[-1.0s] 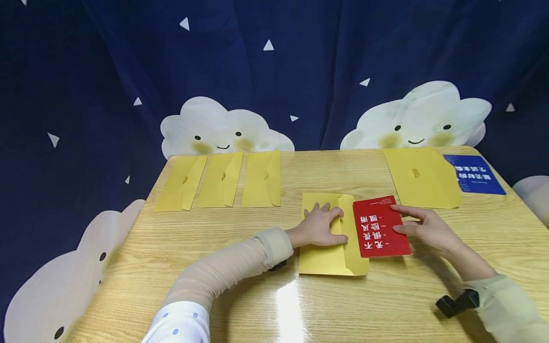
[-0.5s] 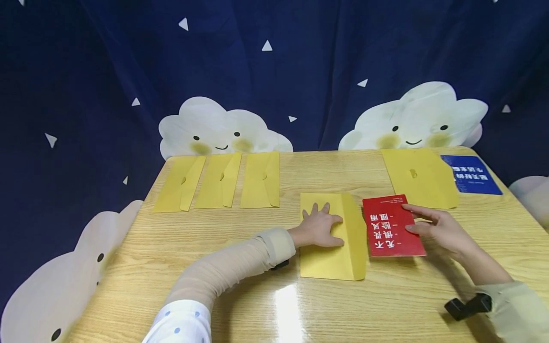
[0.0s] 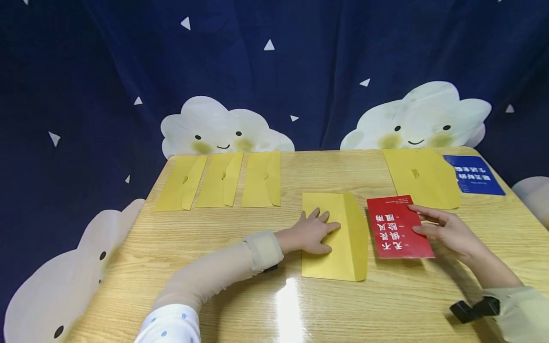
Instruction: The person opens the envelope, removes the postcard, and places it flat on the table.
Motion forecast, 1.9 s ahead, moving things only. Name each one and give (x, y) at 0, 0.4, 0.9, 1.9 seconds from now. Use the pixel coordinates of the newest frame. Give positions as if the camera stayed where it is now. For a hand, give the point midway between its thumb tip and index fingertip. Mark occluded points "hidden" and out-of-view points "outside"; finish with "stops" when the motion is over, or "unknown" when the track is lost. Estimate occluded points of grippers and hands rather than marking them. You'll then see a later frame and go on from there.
red postcard with white text: (398, 228) (403, 229) (407, 229) (424, 233)
yellow envelope: (333, 235) (333, 235) (334, 236) (352, 245)
left hand: (338, 236) (324, 246) (318, 254) (336, 264)
right hand: (410, 216) (414, 217) (419, 218) (437, 221)

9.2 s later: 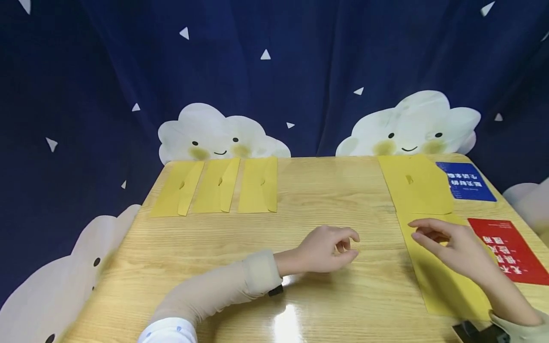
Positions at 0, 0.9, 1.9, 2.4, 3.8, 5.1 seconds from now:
left hand: (359, 247) (302, 225) (259, 191) (254, 184) (252, 186) (258, 191)
right hand: (412, 231) (368, 216) (321, 186) (302, 181) (270, 186) (276, 195)

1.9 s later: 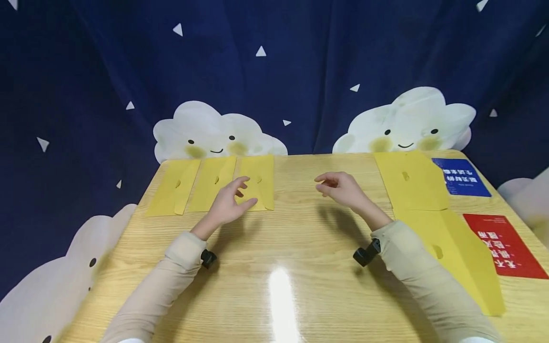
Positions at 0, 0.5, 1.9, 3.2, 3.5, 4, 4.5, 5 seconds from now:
yellow envelope: (256, 182) (256, 182) (256, 182) (260, 184) (262, 185) (266, 187) (268, 191) (273, 195)
right hand: (317, 184) (299, 179) (267, 184) (273, 193) unknown

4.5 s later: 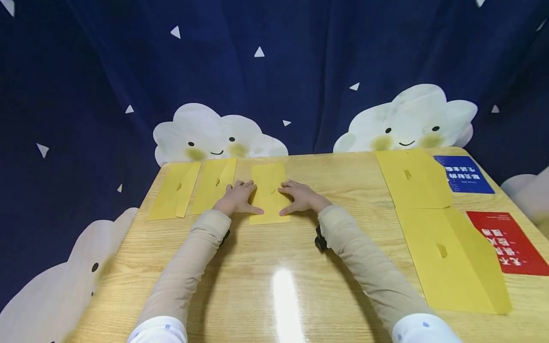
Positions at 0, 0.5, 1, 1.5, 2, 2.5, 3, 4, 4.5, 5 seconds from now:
yellow envelope: (269, 191) (274, 196) (277, 199) (279, 200) (282, 204) (285, 206) (290, 208) (297, 214) (301, 218) (305, 222)
right hand: (281, 201) (286, 205) (289, 207) (292, 209) (296, 211) (300, 213) (304, 216) (313, 223) (317, 228) (322, 231)

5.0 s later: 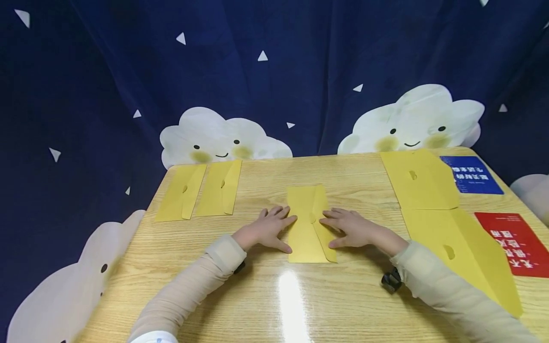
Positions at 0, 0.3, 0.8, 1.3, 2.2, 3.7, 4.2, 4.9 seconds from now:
right hand: (327, 232) (330, 235) (331, 224) (329, 226) (329, 225) (327, 223) (319, 223) (326, 219)

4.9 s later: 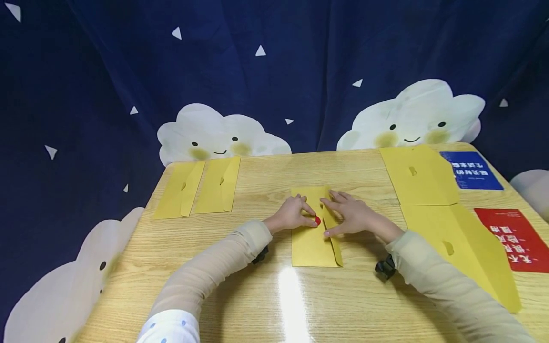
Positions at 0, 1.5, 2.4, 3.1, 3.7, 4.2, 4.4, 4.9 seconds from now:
left hand: (319, 220) (320, 221) (319, 220) (322, 203) (331, 212) stops
right hand: (325, 215) (349, 219) stops

